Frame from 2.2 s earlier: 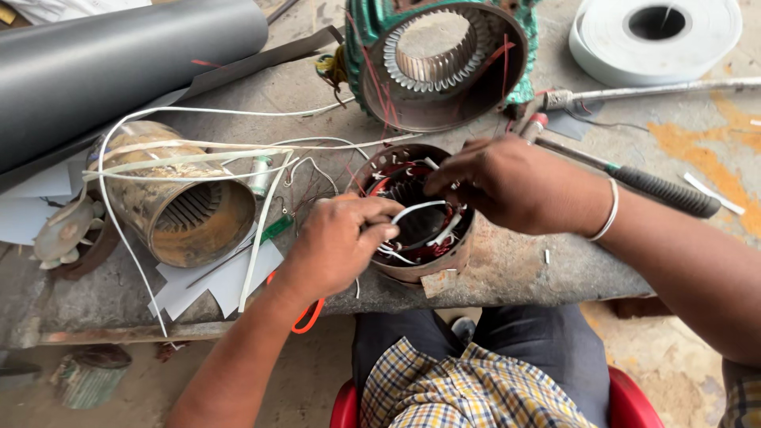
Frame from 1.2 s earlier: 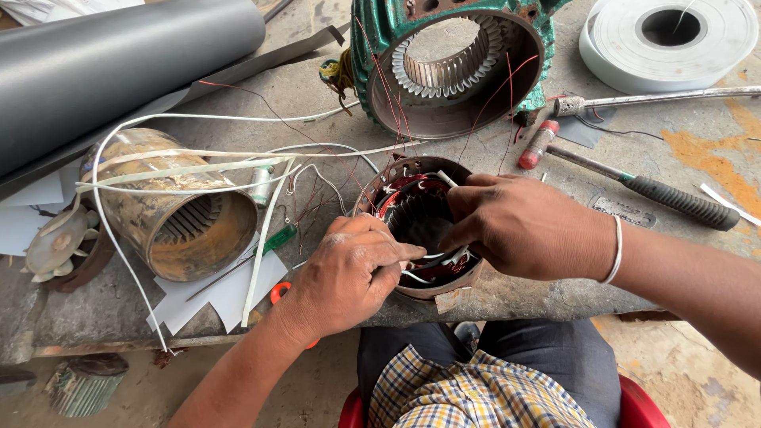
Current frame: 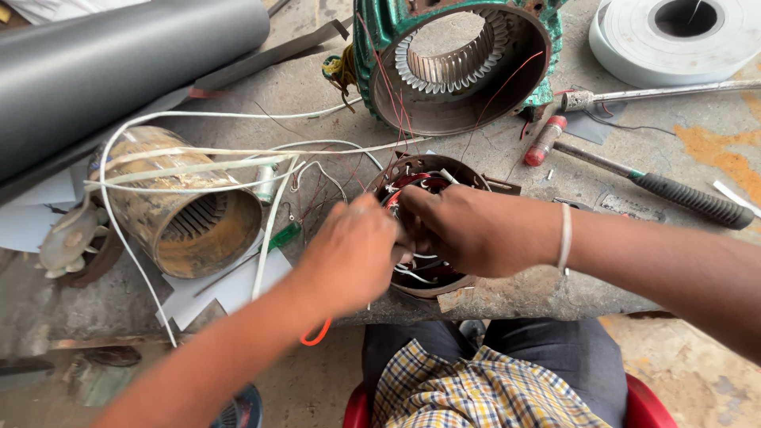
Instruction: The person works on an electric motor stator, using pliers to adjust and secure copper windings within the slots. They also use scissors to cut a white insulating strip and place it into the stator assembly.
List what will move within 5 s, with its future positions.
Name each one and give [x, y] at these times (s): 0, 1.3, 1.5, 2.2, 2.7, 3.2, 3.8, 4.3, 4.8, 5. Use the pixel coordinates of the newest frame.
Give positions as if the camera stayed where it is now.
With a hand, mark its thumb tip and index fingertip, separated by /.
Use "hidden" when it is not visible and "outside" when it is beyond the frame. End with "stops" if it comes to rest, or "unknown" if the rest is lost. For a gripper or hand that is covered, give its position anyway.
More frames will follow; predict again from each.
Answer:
white sleeved lead wire: [423, 256] [425, 259] [425, 262] [421, 264] [417, 266] [420, 267] [424, 274] [427, 280] [421, 271] [419, 267]
left hand: [406, 253]/[398, 248] [411, 261]/[412, 255] [404, 261]/[414, 258] [401, 254]/[417, 257] [401, 264]/[415, 264] [409, 303]/[408, 265] [410, 296]/[416, 263] [451, 310]/[431, 259] [496, 304]/[462, 247] [486, 296]/[469, 252]
right hand: [434, 253]/[419, 219] [436, 258]/[408, 238] [435, 258]/[410, 239] [437, 260]/[416, 232] [430, 260]/[410, 229] [449, 339]/[430, 260] [441, 318]/[428, 263] [453, 310]/[454, 249] [491, 314]/[496, 232] [484, 290]/[494, 248]

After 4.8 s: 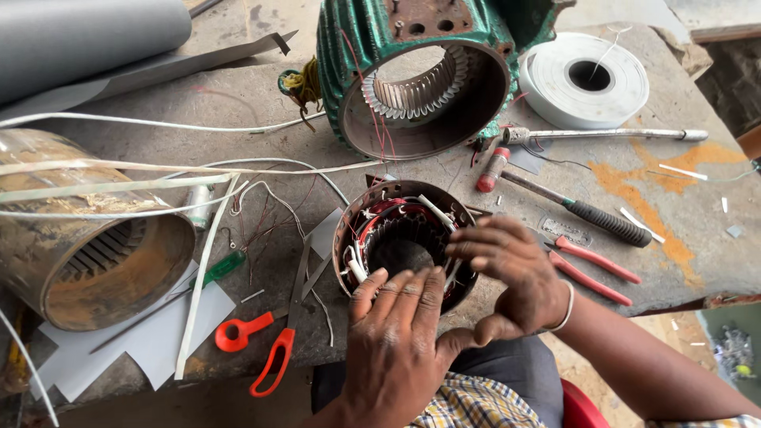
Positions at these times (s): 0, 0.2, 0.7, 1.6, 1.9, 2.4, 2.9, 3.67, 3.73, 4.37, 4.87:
motor stator with copper windings: [404, 246] [404, 247] [407, 251] [407, 262] [401, 259] [404, 251] stops
white sleeved lead wire: [407, 301] [405, 297] [400, 287] stops
left hand: [476, 328]/[435, 272] [463, 320]/[440, 277] [402, 325]/[390, 279] [460, 209]/[426, 122] [433, 167]/[429, 163] [301, 113]/[291, 67] [264, 211]/[260, 208] [302, 127]/[305, 121] [300, 122]/[300, 111] [230, 373]/[227, 360] [87, 323]/[57, 324]
right hand: [470, 339]/[475, 257] [457, 314]/[468, 272] [488, 165]/[450, 163] [536, 248]/[509, 231] [577, 269]/[552, 254] [665, 281]/[653, 275] [630, 270]/[620, 263] [595, 265]/[600, 254] [594, 259]/[600, 248] unknown

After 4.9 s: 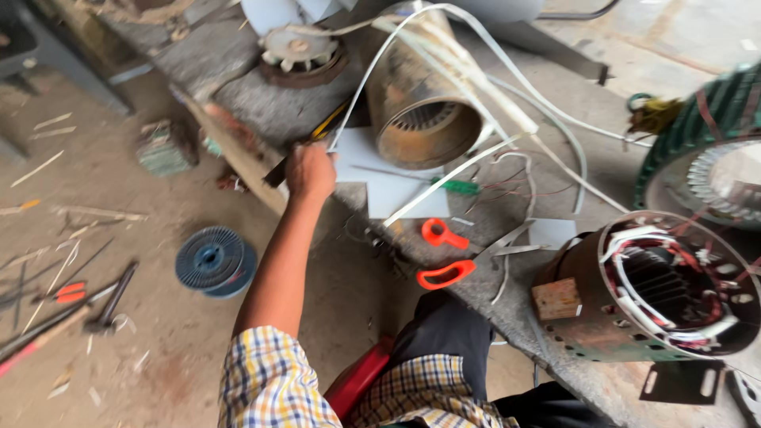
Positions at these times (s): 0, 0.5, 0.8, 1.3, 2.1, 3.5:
left hand: [341, 150]/[328, 138] [433, 316]/[434, 320] [485, 352]/[509, 323] [469, 343]/[487, 319] [429, 324]/[442, 275] [434, 285]/[449, 267]
right hand: [644, 384]/[663, 378] [502, 334]/[507, 318] [411, 328]/[407, 313] [397, 339]/[395, 324] [389, 263]/[402, 257] [408, 263]/[428, 250]

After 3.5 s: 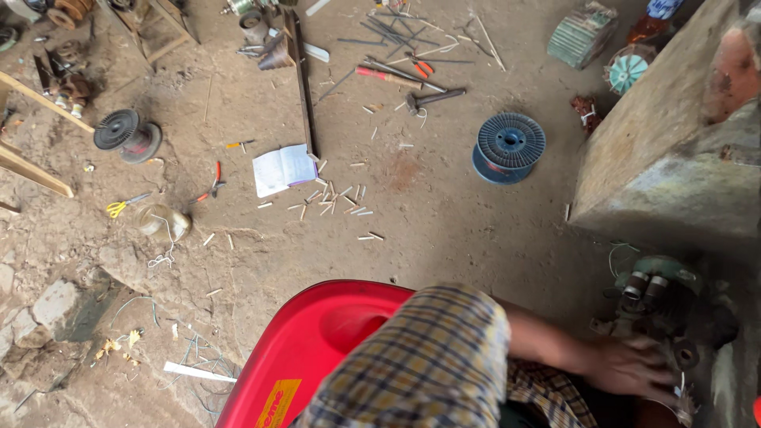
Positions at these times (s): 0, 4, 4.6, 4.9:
right hand: [649, 344]/[684, 366] [630, 332]/[619, 348] [624, 331]/[622, 357] [622, 340]/[626, 367]

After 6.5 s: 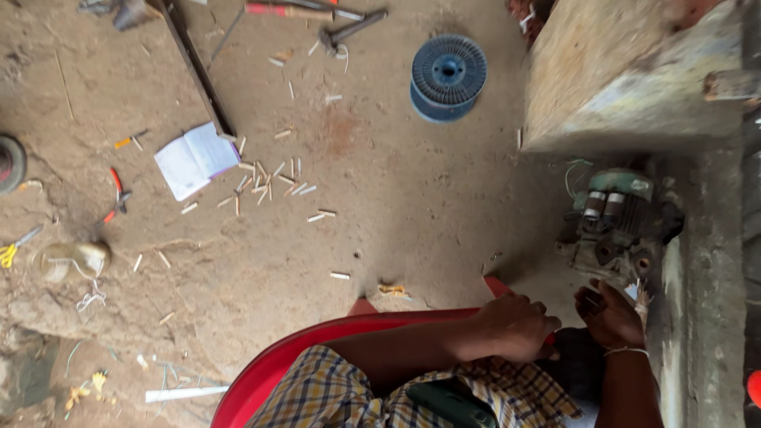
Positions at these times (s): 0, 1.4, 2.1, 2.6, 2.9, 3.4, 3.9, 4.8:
left hand: [554, 360]/[552, 326] [554, 352]/[553, 318] [552, 342]/[547, 315] [521, 260]/[512, 252] [511, 268]/[496, 264] [508, 266]/[493, 260] [511, 268]/[495, 262] [580, 319]/[579, 311]
right hand: [600, 273]/[588, 271] [605, 271]/[593, 266] [604, 269]/[589, 264] [607, 259]/[592, 256] [610, 259]/[596, 258] [608, 258]/[596, 255] [608, 258]/[595, 256] [636, 369]/[636, 356]

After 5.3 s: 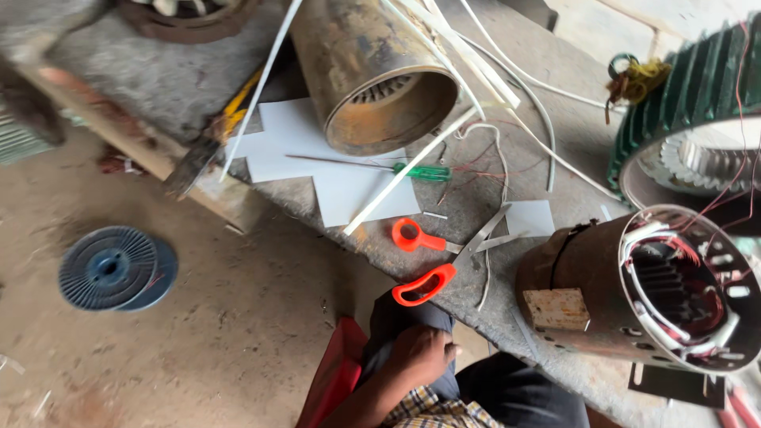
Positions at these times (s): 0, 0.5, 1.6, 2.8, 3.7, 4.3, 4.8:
motor stator with copper windings: [642, 291] [642, 291] [642, 291] [552, 247] [546, 241] [509, 212] hidden
left hand: [461, 347]/[446, 345] [456, 339]/[442, 341] [574, 328]/[568, 320] [569, 191]/[577, 180] [582, 189]/[564, 175] [544, 163]/[535, 147] unknown

